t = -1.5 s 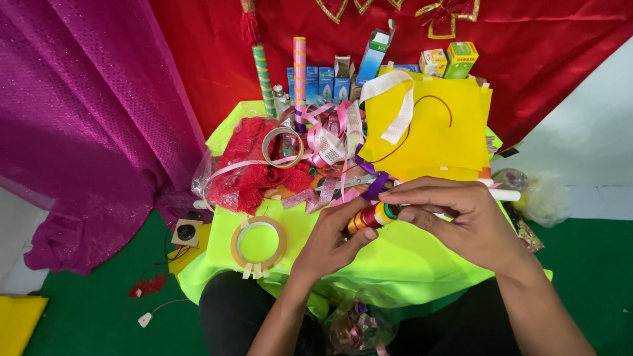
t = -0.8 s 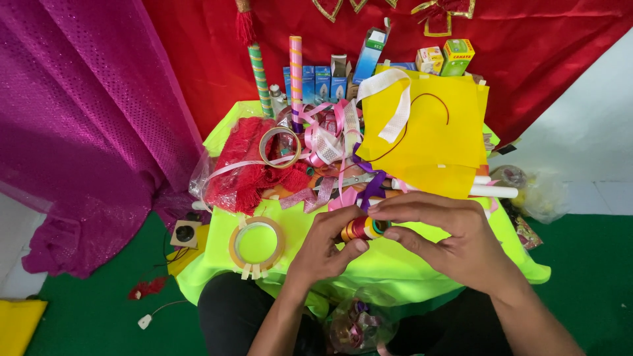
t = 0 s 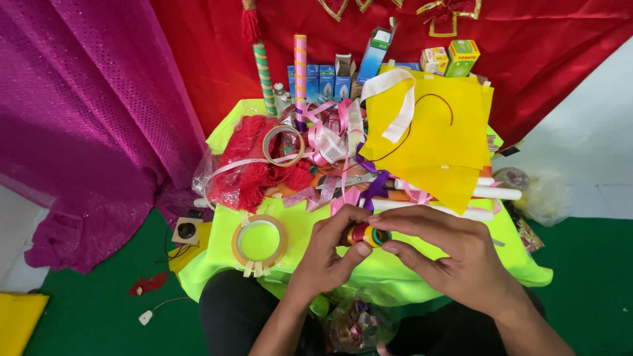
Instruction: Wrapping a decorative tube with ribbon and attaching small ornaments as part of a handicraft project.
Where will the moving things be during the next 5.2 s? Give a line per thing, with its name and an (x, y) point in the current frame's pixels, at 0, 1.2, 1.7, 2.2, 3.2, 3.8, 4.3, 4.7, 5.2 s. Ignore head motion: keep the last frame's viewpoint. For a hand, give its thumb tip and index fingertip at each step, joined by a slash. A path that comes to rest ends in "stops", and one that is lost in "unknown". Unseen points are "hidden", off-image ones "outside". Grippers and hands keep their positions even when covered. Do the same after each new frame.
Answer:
red and yellow striped tube: (358, 234) (337, 208) (325, 196) (308, 203) (298, 207) (321, 199) (290, 213) (322, 229) (319, 242)
green bulb socket with wires: (381, 235) (351, 204) (335, 192) (318, 198) (300, 181) (326, 179) (366, 188) (370, 226) (359, 231)
strip of masking tape: (245, 221) (245, 221) (245, 221) (241, 213) (267, 151) (317, 157) (377, 151) (352, 208) (395, 227)
left hand: (371, 244)/(371, 225) (342, 213)/(350, 204) (328, 199)/(339, 193) (305, 207)/(324, 198) (285, 193)/(314, 189) (316, 199)/(333, 195) (324, 208)/(316, 186) (365, 239)/(357, 212) (357, 242)/(359, 218)
right hand: (391, 253)/(380, 226) (367, 125)/(362, 114) (344, 114)/(333, 107) (247, 211)/(239, 204) (276, 147)/(272, 137) (333, 192)/(325, 152) (387, 201)/(389, 146) (384, 244)/(364, 201) (406, 236)/(412, 223)

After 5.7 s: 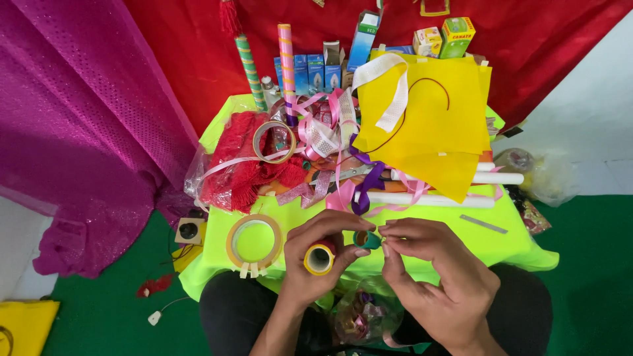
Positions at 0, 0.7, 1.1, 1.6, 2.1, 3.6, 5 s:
green bulb socket with wires: (367, 239) (366, 240) (363, 240) (363, 244) (360, 245) (369, 246) (383, 239)
strip of masking tape: (378, 234) (374, 234) (372, 237) (371, 241) (368, 243) (377, 244) (391, 238)
left hand: (367, 253)/(364, 229) (366, 254)/(362, 230) (366, 254)/(358, 232) (370, 257)/(351, 239) (369, 259)/(343, 234) (387, 268)/(361, 246) (382, 255)/(380, 235)
right hand: (385, 255)/(393, 245) (383, 258)/(387, 246) (378, 261)/(383, 249) (374, 264)/(383, 254) (375, 273)/(385, 246) (384, 262)/(388, 234) (391, 256)/(402, 237)

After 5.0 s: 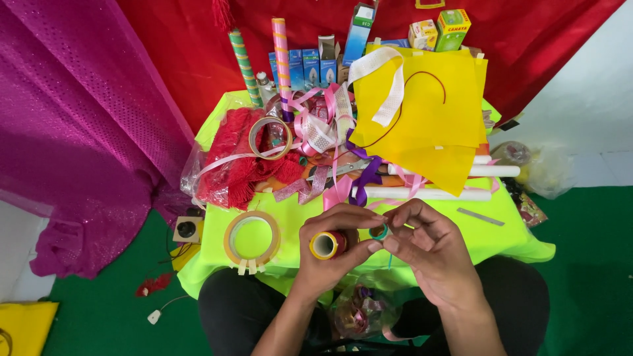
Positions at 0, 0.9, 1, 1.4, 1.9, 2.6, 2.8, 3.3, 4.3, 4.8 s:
red and yellow striped tube: (329, 244) (323, 265) (325, 267) (329, 273) (328, 277) (331, 277) (333, 277) (339, 275) (278, 256) (181, 291)
green bulb socket with wires: (379, 230) (376, 252) (377, 253) (381, 256) (380, 263) (387, 265) (390, 265) (389, 255) (305, 216) (172, 247)
strip of masking tape: (385, 228) (378, 252) (379, 252) (381, 255) (381, 263) (390, 265) (391, 264) (389, 254) (301, 217) (168, 252)
left hand: (378, 246)/(375, 227) (370, 272)/(371, 246) (371, 272)/(370, 246) (375, 275)/(373, 249) (377, 283)/(374, 256) (382, 281)/(377, 258) (385, 283)/(377, 258) (379, 280)/(377, 250) (298, 230)/(291, 218) (166, 258)/(161, 246)
right hand: (387, 247)/(398, 228) (390, 271)/(384, 242) (391, 270)/(385, 242) (396, 270)/(388, 243) (400, 281)/(391, 256) (404, 283)/(398, 258) (403, 283)/(400, 257) (405, 277)/(397, 248) (373, 219)/(341, 172) (264, 249)/(258, 247)

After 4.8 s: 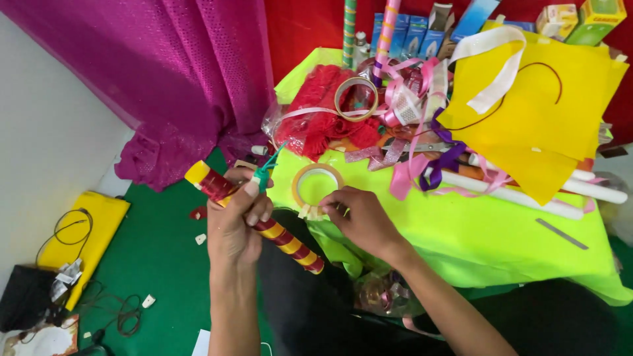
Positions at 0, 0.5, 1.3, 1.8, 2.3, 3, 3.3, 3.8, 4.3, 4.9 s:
red and yellow striped tube: (259, 221) (263, 228) (269, 235) (271, 234) (278, 237) (324, 253) (331, 257) (343, 266) (349, 269) (354, 274)
green bulb socket with wires: (260, 179) (263, 187) (272, 192) (277, 192) (286, 195) (357, 217) (368, 222) (378, 230) (387, 234) (394, 238)
strip of masking tape: (256, 182) (260, 189) (269, 196) (274, 195) (282, 198) (353, 218) (364, 223) hidden hidden hidden
strip of masking tape: (322, 212) (322, 212) (318, 211) (315, 212) (316, 213) (363, 235) (373, 237) (379, 241) (383, 239) (389, 241)
left hand: (254, 187)/(251, 175) (259, 194)/(255, 184) (268, 202)/(262, 192) (273, 202)/(268, 193) (283, 203)/(276, 195) (354, 229)/(349, 219) (362, 235)/(359, 225) (369, 239)/(363, 229) (376, 242)/(373, 234) (380, 246)/(379, 239)
right hand: (329, 209)/(323, 205) (313, 217)/(316, 210) (326, 209)/(325, 206) (313, 218)/(317, 208) (322, 211)/(321, 208) (376, 251)/(373, 247) (390, 250)/(379, 251) (402, 260)/(383, 260) (408, 260)/(391, 261) (420, 253)/(397, 259)

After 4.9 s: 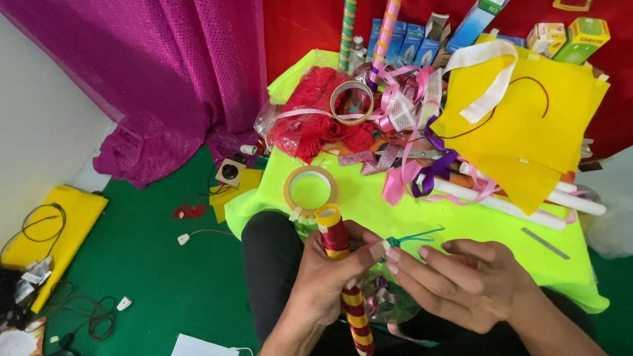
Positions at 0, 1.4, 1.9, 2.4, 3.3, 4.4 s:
red and yellow striped tube: (348, 281) (352, 280) (350, 270) (354, 267) (358, 272) (362, 279)
green bulb socket with wires: (390, 244) (396, 245) (392, 237) (397, 238) (405, 239) (408, 251)
strip of masking tape: (386, 248) (395, 253) (408, 255) (394, 239) (396, 238) (410, 262)
left hand: (375, 252)/(374, 245) (380, 252)/(380, 241) (384, 247)/(381, 240) (392, 252)/(390, 244) (400, 259)/(388, 214) (397, 265)/(396, 245)
right hand: (416, 260)/(393, 267) (401, 268)/(408, 264) (410, 266)/(416, 266) (409, 271)/(404, 269) (418, 277)/(412, 270) (420, 281)/(428, 257)

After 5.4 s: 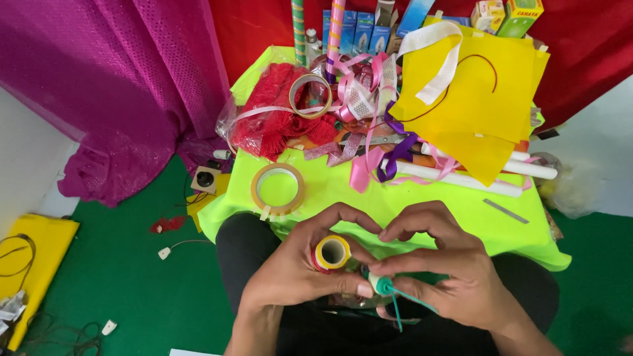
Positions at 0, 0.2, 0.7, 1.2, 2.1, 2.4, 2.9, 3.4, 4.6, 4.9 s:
red and yellow striped tube: (331, 257) (330, 260) (330, 252) (330, 281) (335, 275) (337, 275) (339, 277) (341, 280) (343, 269) (338, 267)
green bulb socket with wires: (380, 283) (379, 289) (382, 276) (380, 275) (381, 268) (384, 270) (382, 272) (386, 284) (388, 274) (385, 275)
strip of masking tape: (375, 283) (374, 288) (378, 273) (381, 282) (385, 277) (390, 275) (390, 276) (395, 279) stops
left hand: (366, 292)/(371, 232) (365, 295)/(371, 239) (369, 277)/(374, 259) (378, 295)/(375, 266) (374, 281)/(374, 264) (377, 283)/(375, 265) (380, 283)/(354, 285) (378, 296)/(381, 274) (388, 284)/(380, 264) (386, 290)/(376, 265)
right hand: (388, 289)/(378, 275) (386, 298)/(380, 282) (389, 284)/(392, 274) (389, 291)/(399, 276) (377, 294)/(394, 270) (381, 296)/(395, 272) (383, 295)/(394, 275) (386, 304)/(398, 281) (403, 281)/(401, 270) (407, 282)/(404, 272)

